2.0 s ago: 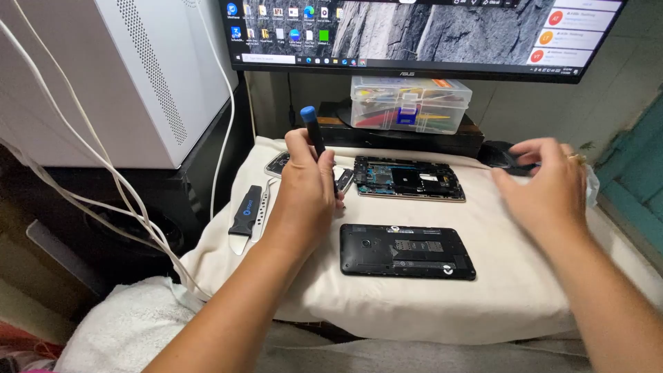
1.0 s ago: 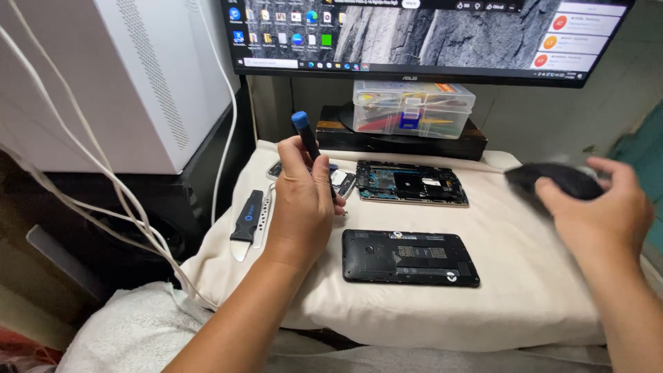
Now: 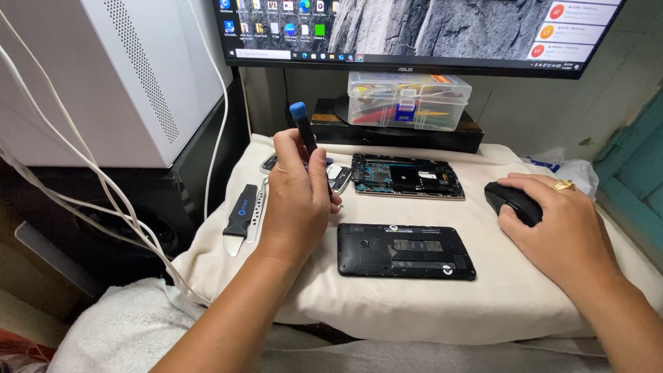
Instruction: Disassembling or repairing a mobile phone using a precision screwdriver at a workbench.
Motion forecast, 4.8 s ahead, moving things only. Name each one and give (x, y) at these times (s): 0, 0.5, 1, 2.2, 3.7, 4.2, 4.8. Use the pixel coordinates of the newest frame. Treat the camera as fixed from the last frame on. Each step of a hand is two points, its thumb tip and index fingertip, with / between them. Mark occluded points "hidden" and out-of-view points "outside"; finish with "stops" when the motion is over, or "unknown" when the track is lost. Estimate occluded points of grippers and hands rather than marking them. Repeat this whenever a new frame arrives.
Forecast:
black wireless computer mouse: (517, 203) (519, 204) (522, 204) (526, 206) (556, 201) (521, 204) (528, 209)
right hand: (510, 209)/(500, 183) (512, 212)/(503, 186) (516, 211)/(504, 187) (520, 214)/(506, 191) (557, 205)/(560, 144) (512, 212)/(504, 178) (519, 215)/(508, 192)

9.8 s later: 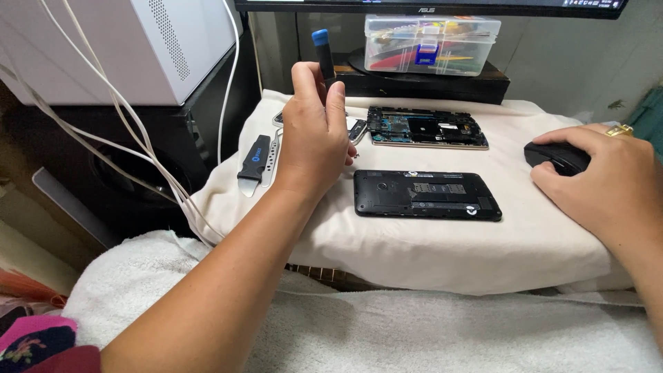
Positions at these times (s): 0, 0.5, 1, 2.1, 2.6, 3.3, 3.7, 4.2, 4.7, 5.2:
black wireless computer mouse: (559, 159) (558, 159) (556, 159) (557, 159) (557, 158) (553, 155) (576, 141) (554, 154) (558, 147) (552, 139)
right hand: (549, 166)/(536, 145) (548, 165)/(536, 144) (546, 167)/(532, 145) (547, 166)/(534, 144) (547, 164)/(534, 142) (533, 172)/(542, 127) (560, 150)/(573, 108) (539, 164)/(535, 135) (549, 158)/(550, 116) (559, 162)/(525, 114)

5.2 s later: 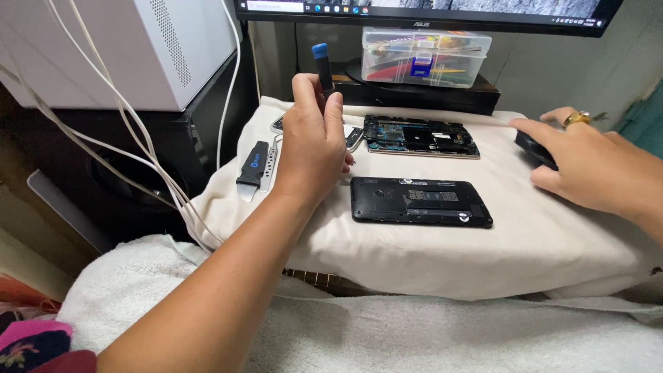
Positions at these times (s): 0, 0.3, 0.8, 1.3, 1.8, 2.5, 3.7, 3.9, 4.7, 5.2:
black precision screwdriver with blue cap: (328, 93) (329, 93) (330, 94) (331, 94) (331, 95) (332, 94) (333, 97) (333, 96) (334, 97) (345, 105)
black wireless computer mouse: (540, 149) (540, 152) (541, 149) (539, 148) (535, 146) (534, 146) (528, 112) (519, 109) (520, 111) (533, 112)
left hand: (335, 96)/(328, 98) (335, 96)/(328, 99) (336, 96)/(329, 98) (338, 96)/(331, 99) (337, 97)/(329, 98) (338, 97)/(329, 99) (340, 99)/(332, 104) (340, 99)/(333, 102) (339, 100)/(335, 102) (354, 100)/(340, 86)
right hand: (547, 171)/(514, 125) (545, 174)/(505, 128) (551, 173)/(510, 123) (550, 170)/(509, 121) (547, 168)/(504, 120) (543, 171)/(500, 124) (511, 120)/(557, 81) (507, 119)/(538, 72) (507, 123)/(528, 85) (427, 188)/(422, 167)

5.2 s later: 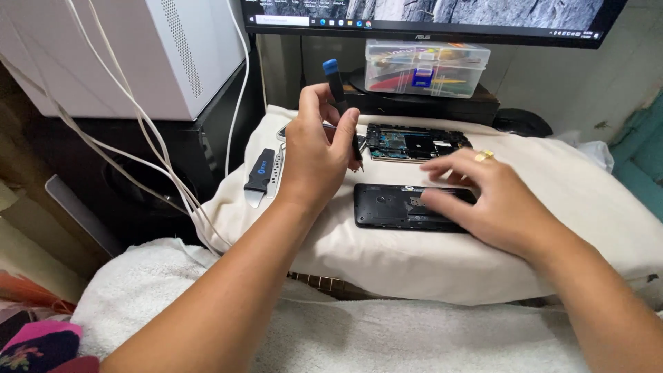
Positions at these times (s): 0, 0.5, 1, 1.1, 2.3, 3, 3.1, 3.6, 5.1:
black precision screwdriver with blue cap: (345, 115) (354, 122) (351, 124) (350, 124) (367, 128) (373, 133) (373, 134) (376, 134) (366, 128)
left hand: (353, 111)/(340, 97) (361, 119)/(329, 69) (356, 117)/(329, 71) (354, 116)/(328, 72) (368, 127)/(366, 80) (373, 118)/(374, 84) (381, 123)/(375, 85) (378, 121)/(381, 85) (374, 137)/(366, 77)
right hand: (425, 195)/(420, 175) (416, 233)/(413, 183) (417, 229)/(407, 187) (417, 230)/(408, 188) (417, 225)/(410, 189) stops

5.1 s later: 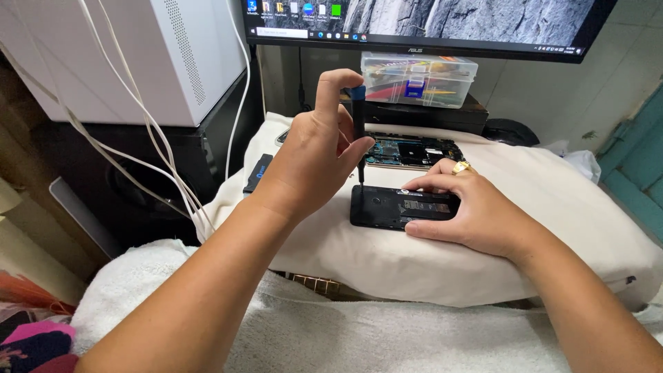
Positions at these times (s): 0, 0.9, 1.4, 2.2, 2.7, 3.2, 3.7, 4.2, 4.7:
black precision screwdriver with blue cap: (359, 136) (354, 133) (321, 147) (332, 113) (299, 120) (306, 124) (403, 152) (412, 157) (420, 157)
black phone with back cover removed: (412, 209) (411, 210) (415, 212) (419, 206) (427, 202) (425, 201) (418, 206) stops
left hand: (367, 144)/(360, 89) (362, 139)/(350, 84) (329, 142)/(292, 109) (338, 104)/(326, 107) (298, 107)/(291, 111) (306, 115)/(299, 117) (417, 157)/(402, 96) (424, 163)/(414, 102) (430, 166)/(433, 101)
right hand: (408, 228)/(401, 194) (416, 233)/(402, 192) (453, 236)/(443, 181) (456, 232)/(453, 181) (467, 226)/(461, 166) (467, 224)/(463, 148) (453, 226)/(439, 172) (456, 226)/(439, 175) (454, 226)/(440, 182)

